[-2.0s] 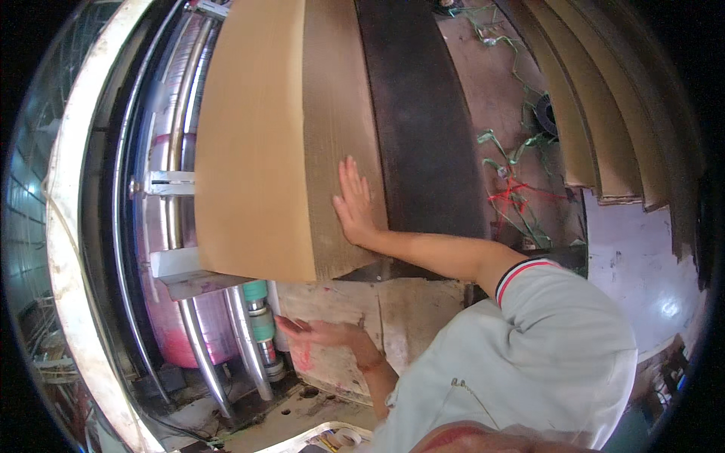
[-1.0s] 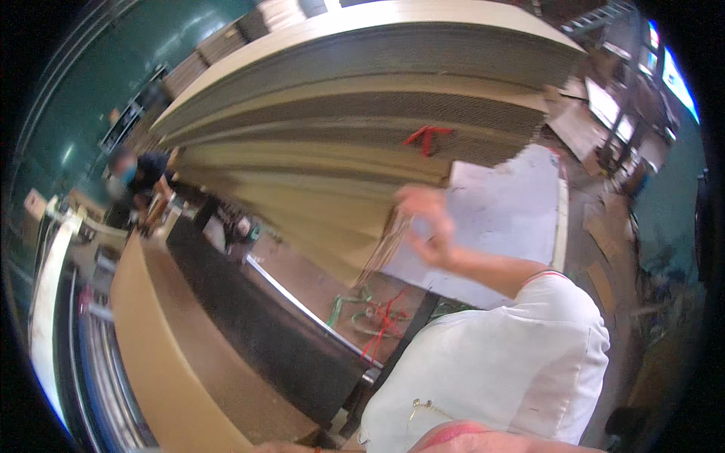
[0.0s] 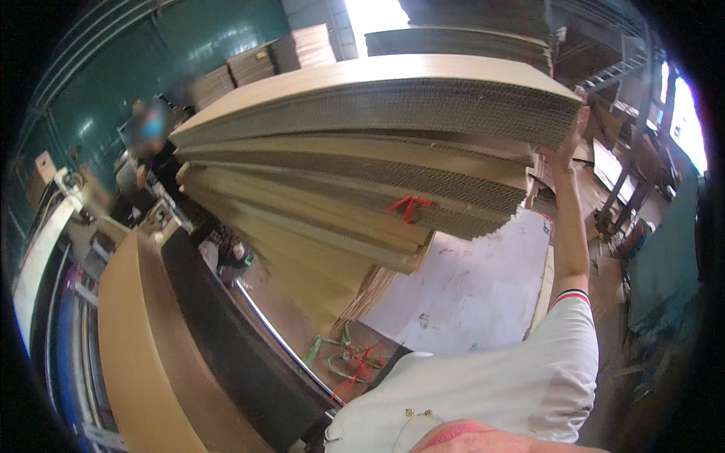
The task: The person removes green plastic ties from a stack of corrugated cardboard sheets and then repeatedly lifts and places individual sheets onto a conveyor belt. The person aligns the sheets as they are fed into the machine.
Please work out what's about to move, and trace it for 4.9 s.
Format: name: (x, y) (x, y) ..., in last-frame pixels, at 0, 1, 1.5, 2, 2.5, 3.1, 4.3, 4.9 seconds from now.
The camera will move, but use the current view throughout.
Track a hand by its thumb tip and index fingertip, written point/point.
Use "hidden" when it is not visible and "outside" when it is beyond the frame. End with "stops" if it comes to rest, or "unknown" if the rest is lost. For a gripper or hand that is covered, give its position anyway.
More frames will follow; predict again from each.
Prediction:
thick batch of cardboard sheets: (379, 96) (286, 257) (300, 264) (207, 320) (169, 374) (169, 391) (147, 392) (132, 400)
left hand: outside (177, 378)/(191, 362) (278, 382)/(299, 369) (269, 413)/(288, 397) outside (261, 437)/outside outside outside
right hand: (533, 149)/(573, 97) (433, 348)/(438, 323) (429, 250)/(395, 242) (230, 315)/(219, 310) (215, 386)/(208, 364) (233, 396)/(220, 373) (221, 415)/(212, 388) outside/(176, 434)

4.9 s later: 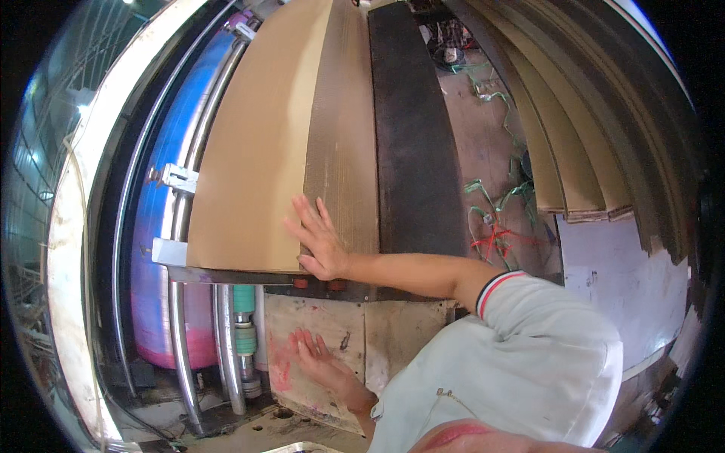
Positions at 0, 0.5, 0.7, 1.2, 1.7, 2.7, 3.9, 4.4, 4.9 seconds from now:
thick batch of cardboard sheets: (266, 147) (316, 61) (316, 61) (316, 61) (316, 61) (316, 61) hidden hidden hidden
batch of creased cardboard sheets: hidden hidden hidden hidden hidden hidden (572, 90) (543, 85) (526, 80)
left hand: (295, 343)/(288, 333) (291, 241)/(272, 230) (283, 246)/(272, 230) (288, 239)/(280, 233) (480, 181)/(474, 160) (634, 191)/(638, 160) (329, 40)/(370, 49) (297, 96)/(330, 96) (249, 178)/(271, 162)
right hand: (300, 254)/(299, 207) (336, 221)/(350, 195) (352, 229)/(363, 197) unknown

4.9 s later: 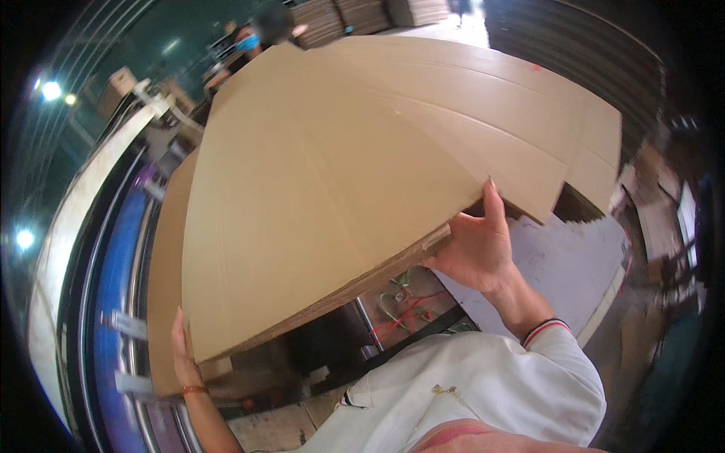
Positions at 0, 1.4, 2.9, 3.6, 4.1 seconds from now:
batch of creased cardboard sheets: (317, 187) (187, 318) (191, 256) stops
thin batch of cardboard sheets: hidden hidden (461, 107) (452, 106) (495, 108)
left hand: (175, 309)/(188, 298) (232, 420)/(233, 410) (351, 298)/(354, 289) (400, 279)/(403, 270) (414, 280)/(416, 271)
right hand: (499, 178)/(415, 193) (231, 314)/(233, 313) (572, 194)/(571, 169) (629, 203)/(624, 176) (604, 230)/(612, 179)

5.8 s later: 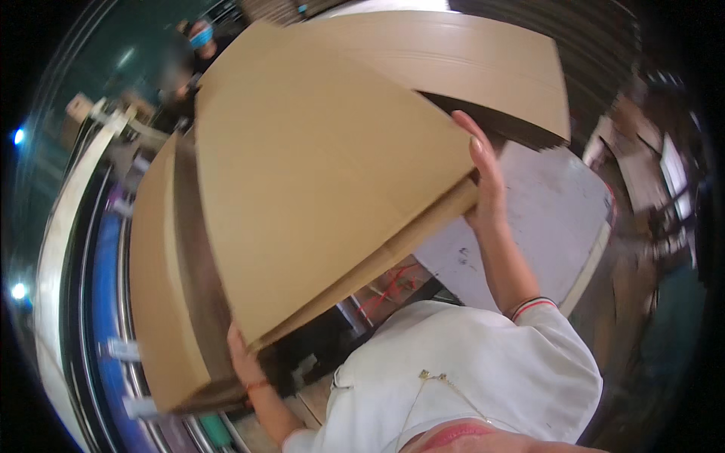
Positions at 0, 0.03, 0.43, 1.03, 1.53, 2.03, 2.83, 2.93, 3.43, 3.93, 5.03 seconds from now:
thin batch of cardboard sheets: (317, 176) (321, 174) (282, 213) (187, 238) (187, 275) (183, 295) (166, 327) (168, 335) (160, 341) (159, 283) (159, 283)
batch of cardboard sheets: (464, 62) (464, 62) (464, 62) (464, 62) (464, 62) (464, 62) (464, 62) (464, 62) (464, 62) (464, 62) (367, 128)
red plastic tie: (453, 123) (453, 123) (453, 123) (453, 123) (453, 123) (382, 170) (386, 165) stops
left hand: (230, 320)/(242, 308) (238, 318)/(249, 308) (253, 329)/(266, 325) (309, 342)/(315, 339) (273, 360)/(255, 363) (244, 357)/(242, 363) (237, 366)/(251, 359) (263, 374)/(272, 366) (291, 378)/(293, 372) (341, 306)/(346, 298) (264, 216)/(321, 193)
right hand: (471, 143)/(453, 124) (464, 151)/(451, 123) (371, 314)/(322, 234) (185, 391)/(166, 365) (177, 388)/(157, 377) (287, 325)/(278, 316) (222, 322)/(218, 290) (216, 335)/(210, 302) (214, 344)/(205, 315) (525, 204)/(508, 181) (449, 228)/(414, 188)

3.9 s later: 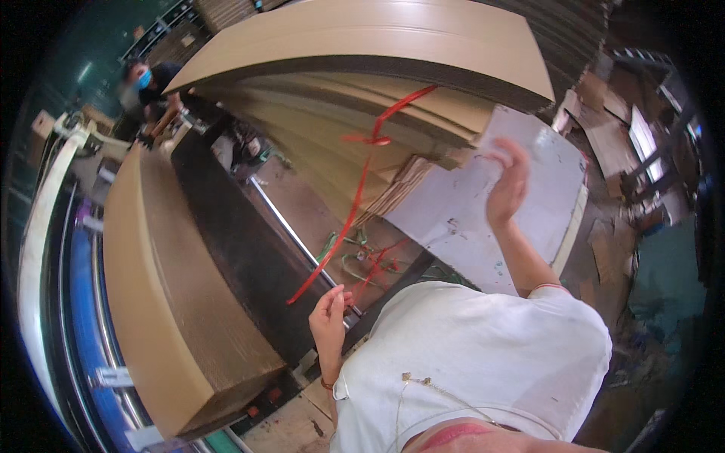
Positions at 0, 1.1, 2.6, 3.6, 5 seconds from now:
batch of cardboard sheets: (374, 40) (350, 95) (216, 245) (156, 355) (140, 312)
red plastic tie: (374, 138) (374, 138) (374, 138) (374, 138) (402, 174)
left hand: (339, 295)/(342, 287) (259, 192)/(320, 165) (197, 387)/(203, 372) (304, 415)/(306, 399) (240, 362)/(221, 376)
right hand: (523, 168)/(502, 148) (477, 182)/(427, 149) (375, 140)/(351, 149) (206, 373)/(198, 335) (489, 162)/(469, 158)

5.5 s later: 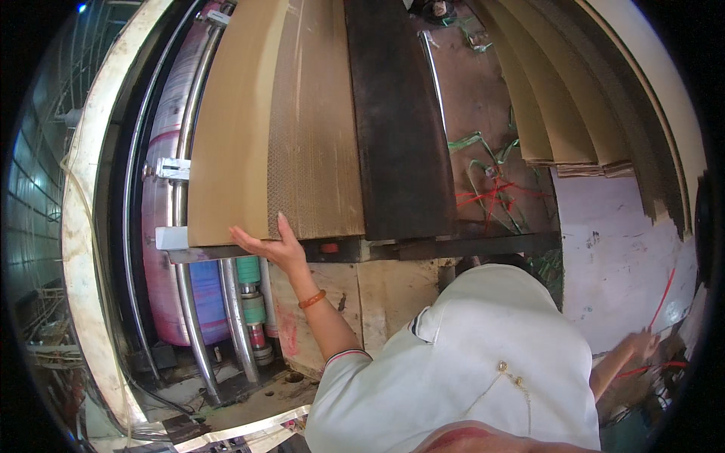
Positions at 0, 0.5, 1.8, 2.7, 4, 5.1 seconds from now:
batch of cardboard sheets: (238, 125) (223, 122) (198, 98) (226, 108) (286, 126) (286, 126)
batch of cardboard sheets: (668, 102) (668, 102) (668, 102) (668, 102) hidden (611, 53)
red plastic tie: (660, 308) (652, 320) stops
left hand: (281, 216)/(234, 228) (218, 217)/(178, 233) (185, 227)/(173, 225) (232, 227)/(217, 223) (524, 192)/(530, 177) (522, 70)/(536, 78)
right hand: (659, 325)/(662, 320) (556, 232)/(550, 222) (533, 233)/(528, 226) (534, 240)/(529, 234) unknown

